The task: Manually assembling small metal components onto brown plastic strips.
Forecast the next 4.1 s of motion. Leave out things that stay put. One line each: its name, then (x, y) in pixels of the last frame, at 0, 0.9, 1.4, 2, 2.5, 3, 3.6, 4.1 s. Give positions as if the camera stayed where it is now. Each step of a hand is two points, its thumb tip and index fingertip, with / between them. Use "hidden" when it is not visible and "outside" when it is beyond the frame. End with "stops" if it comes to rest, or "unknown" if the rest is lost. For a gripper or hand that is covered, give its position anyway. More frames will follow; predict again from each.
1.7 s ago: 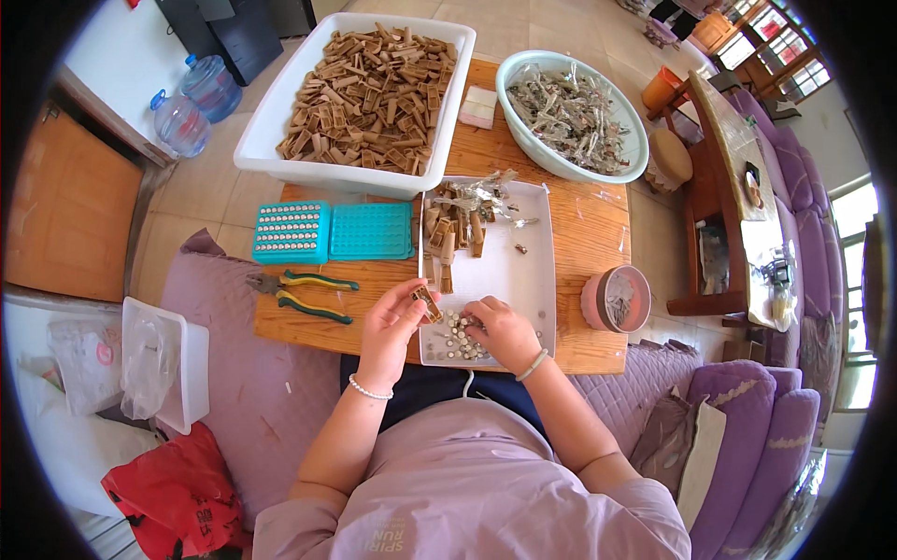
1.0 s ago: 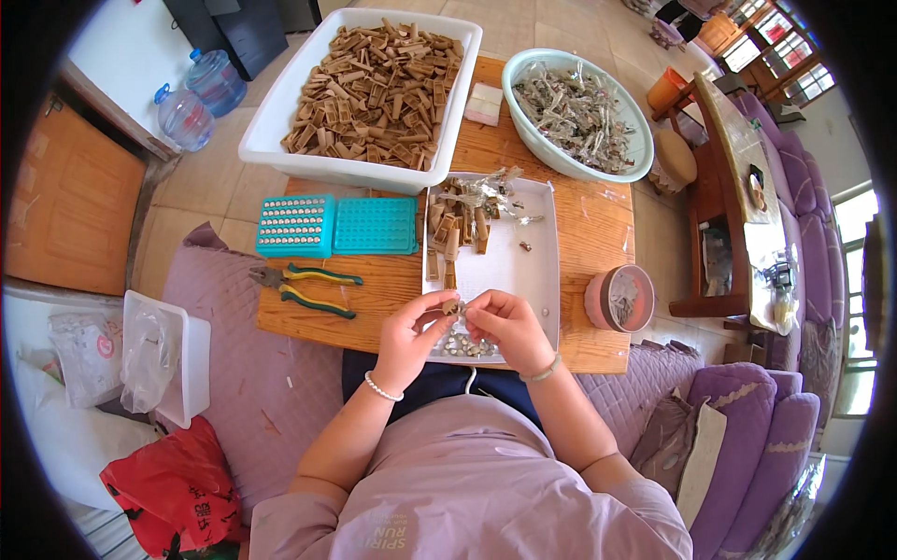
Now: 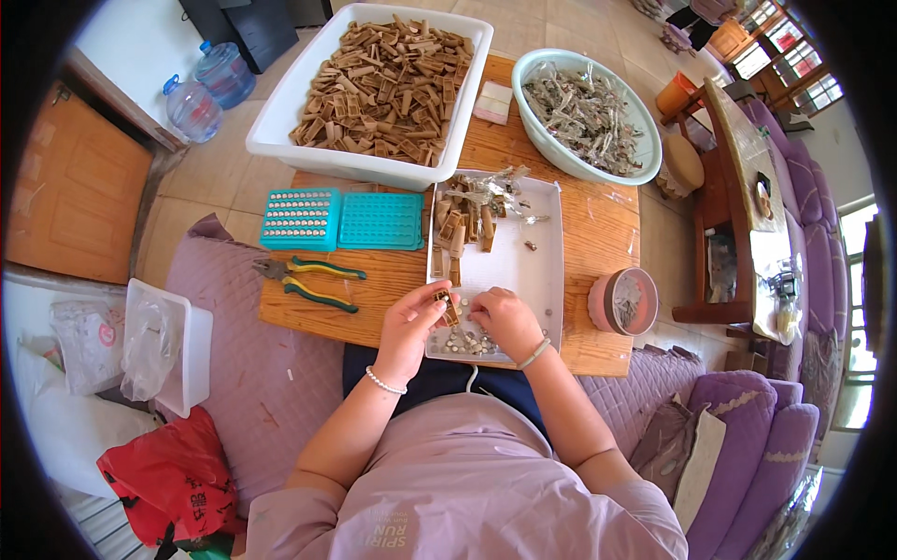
left hand: (441, 305)/(447, 284) (455, 313)/(461, 292) (457, 315)/(462, 295) (443, 310)/(450, 291) (458, 325)/(463, 298) (460, 319)/(461, 296) (465, 320)/(465, 297) (436, 303)/(445, 285)
right hand: (474, 316)/(477, 309) (474, 312)/(474, 304) (472, 313)/(471, 304) (461, 321)/(455, 304) (469, 316)/(468, 307) stops

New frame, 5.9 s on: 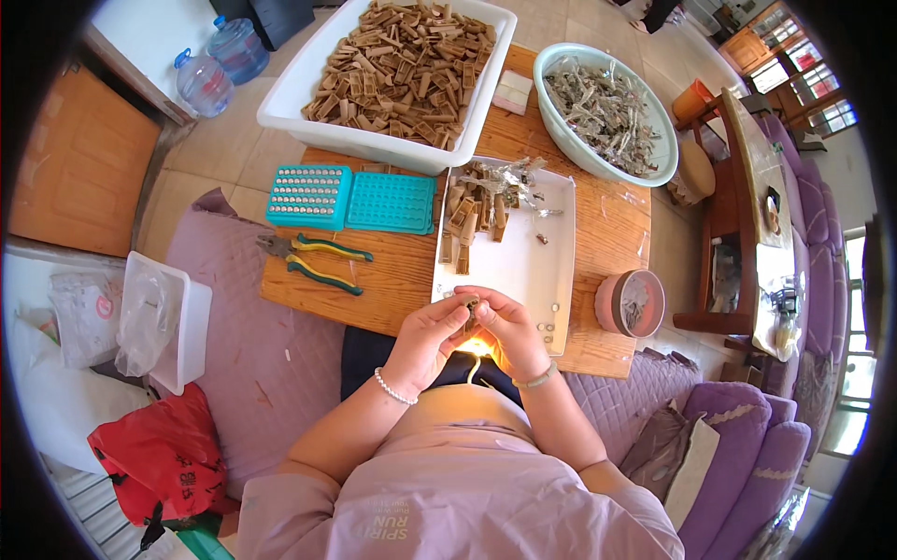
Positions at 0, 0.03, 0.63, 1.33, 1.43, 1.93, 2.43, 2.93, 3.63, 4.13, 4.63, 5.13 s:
brown plastic casing with metal contacts: (472, 311) (472, 312) (452, 300) (394, 284) (393, 284) (405, 283) (464, 296) (465, 296) (471, 322) (481, 311) (493, 327) (471, 301)
brown plastic cover half: (462, 259) (462, 259) (462, 259) (462, 259) (456, 247) (460, 247) (478, 301) (481, 297) (478, 318) (487, 307) (508, 321) (489, 298)
left hand: (459, 311)/(474, 298) (458, 311)/(474, 298) (435, 297)/(451, 275) (376, 279)/(385, 259) (375, 280)/(384, 260) (387, 276)/(399, 256) (454, 296)/(464, 277) (454, 302)/(458, 279) (474, 336)/(471, 297) (491, 327)/(496, 301) (494, 342)/(495, 308) (470, 298)/(478, 275)
right hand: (478, 306)/(458, 291) (478, 306)/(458, 291) (519, 288)/(495, 286) (473, 244)/(465, 234) (467, 250)/(461, 238) (460, 252)/(463, 244) (474, 282)/(471, 275) (477, 310)/(482, 284) (478, 331)/(492, 300) (481, 334)/(489, 303) (496, 338)/(491, 304) (623, 298)/(625, 290)

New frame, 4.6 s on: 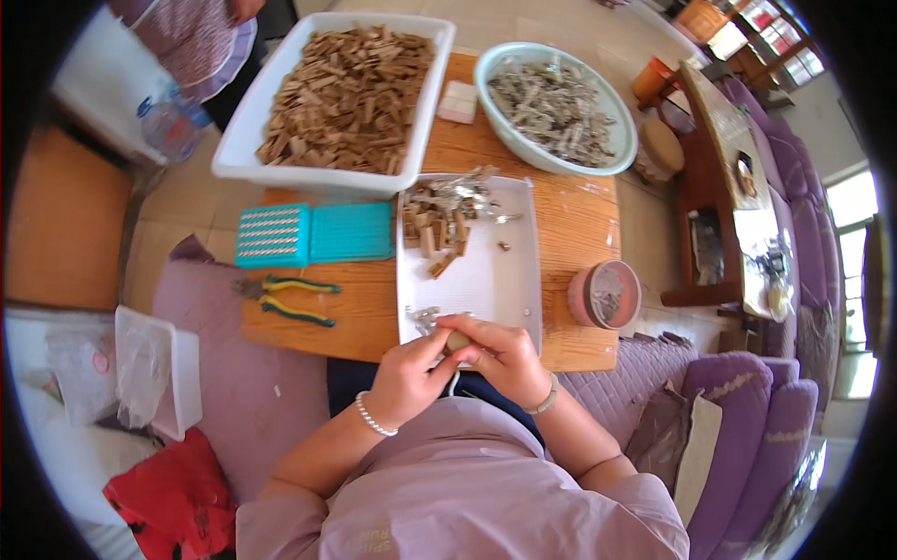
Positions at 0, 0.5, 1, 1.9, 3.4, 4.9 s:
brown plastic casing with metal contacts: (457, 343) (435, 320) (441, 325) (473, 337) (455, 337) hidden
brown plastic cover half: (460, 340) (441, 318) (447, 323) (479, 334) (461, 336) hidden
left hand: (462, 357)/(457, 324) (433, 318)/(439, 293) (436, 320)/(442, 301) (485, 356)/(472, 320) (461, 344)/(447, 322) (484, 364)/(493, 324)
right hand: (460, 354)/(451, 322) (596, 290)/(598, 281) (615, 288)/(615, 279) (503, 342)/(504, 325) (491, 329)/(485, 310) (596, 328)/(578, 319)

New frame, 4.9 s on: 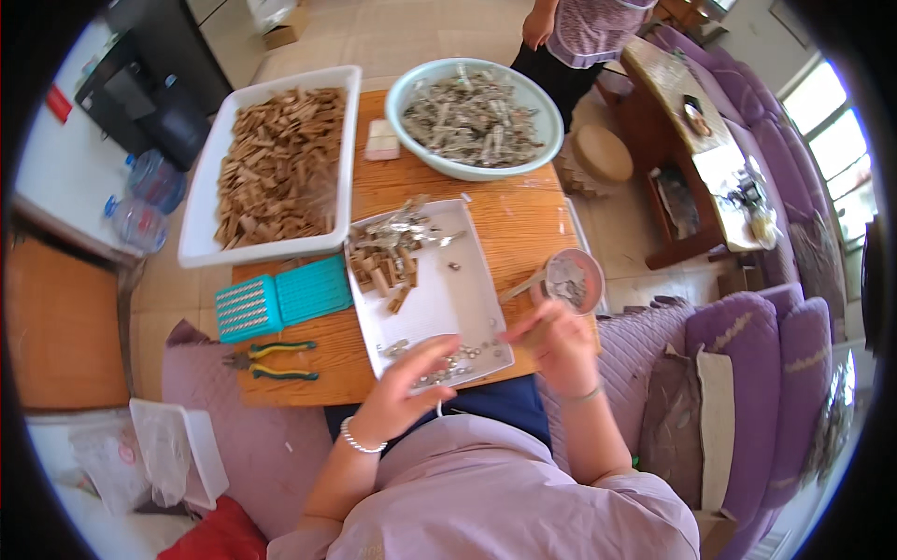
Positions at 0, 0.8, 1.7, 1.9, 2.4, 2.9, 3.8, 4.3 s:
brown plastic casing half: hidden hidden (386, 277) (394, 340) (358, 345) (351, 334) (356, 329) (362, 330)
left hand: (449, 384)/(454, 344) (332, 329)/(338, 323) (361, 346)/(356, 328) (398, 351)/(397, 323) (344, 344)/(364, 334) (334, 332)/(354, 322) (344, 324)/(360, 316) (349, 324)/(365, 312)
right hand: (557, 325)/(538, 321) (614, 268)/(607, 260) (397, 276)/(396, 269) (409, 332)/(405, 334) (443, 356)/(438, 364) (454, 356)/(446, 364) (458, 355)/(449, 365) (457, 362)/(451, 365)

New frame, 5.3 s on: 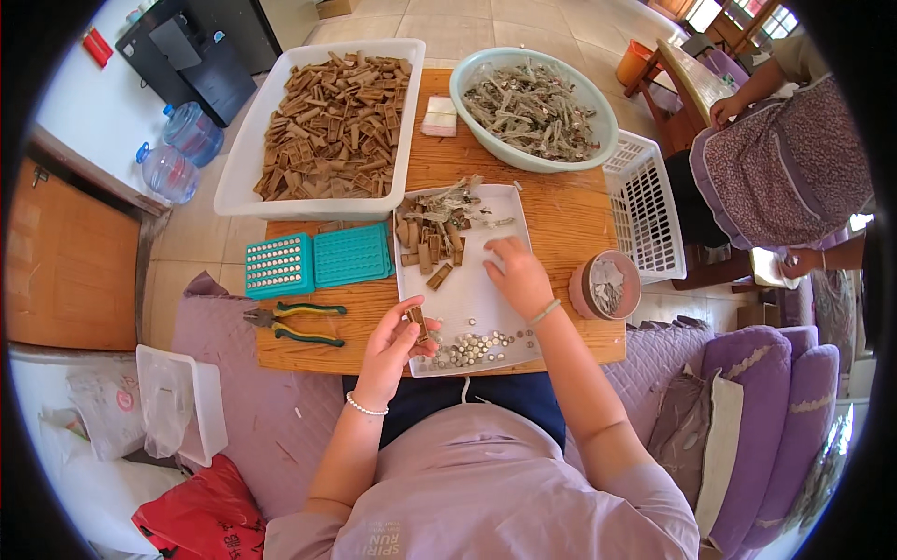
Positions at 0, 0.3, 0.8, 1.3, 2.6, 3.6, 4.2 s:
brown plastic casing half: (418, 325) (410, 325) (411, 320) (404, 321) (421, 320) (431, 326) (440, 326)
thin wire light strip with metal end: (496, 223) (483, 219) (486, 221) (503, 232) (455, 305) (460, 315) (474, 308)
left hand: (415, 324)/(420, 299) (408, 326)/(414, 303) (407, 321)/(414, 299) (401, 319)/(409, 298) (448, 308)/(450, 306) (452, 316)/(456, 324) (440, 319)/(461, 323)
right hand: (489, 266)/(487, 252) (492, 227)/(496, 218) (505, 206)/(505, 213) (511, 206)/(502, 215) (474, 325)/(469, 302) (472, 323)/(469, 307) (482, 320)/(483, 311)

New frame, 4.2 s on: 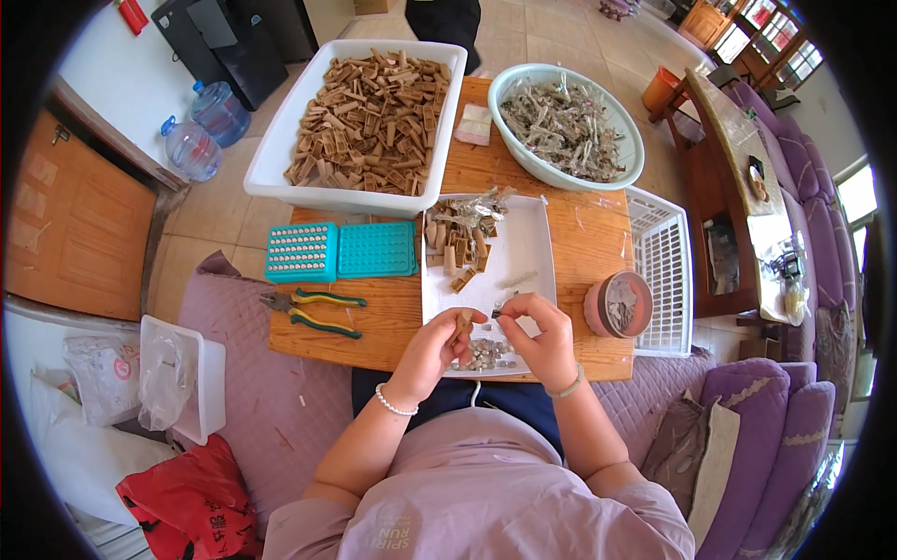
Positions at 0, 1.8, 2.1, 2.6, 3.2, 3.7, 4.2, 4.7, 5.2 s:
brown plastic casing half: (461, 326) (453, 334) (455, 332) (444, 322) (434, 330) (445, 337) (444, 338) (444, 339) (419, 329)
thin wire light strip with metal end: (496, 312) (475, 346) (477, 345) (458, 342) (448, 352) (454, 367) (453, 370) (452, 373) (433, 360)
left hand: (462, 319)/(481, 326) (444, 332)/(455, 314) (449, 332)/(461, 324) (443, 324)/(447, 313) (437, 333)/(430, 305) (443, 336)/(446, 318) unknown
right hand: (502, 325)/(504, 316) (480, 356)/(479, 324) (481, 358)/(479, 326) (473, 339)/(467, 324) (467, 344)/(463, 340) (464, 333)/(460, 319) (466, 342)/(468, 336) (459, 333)/(452, 323) (451, 339)/(455, 335)

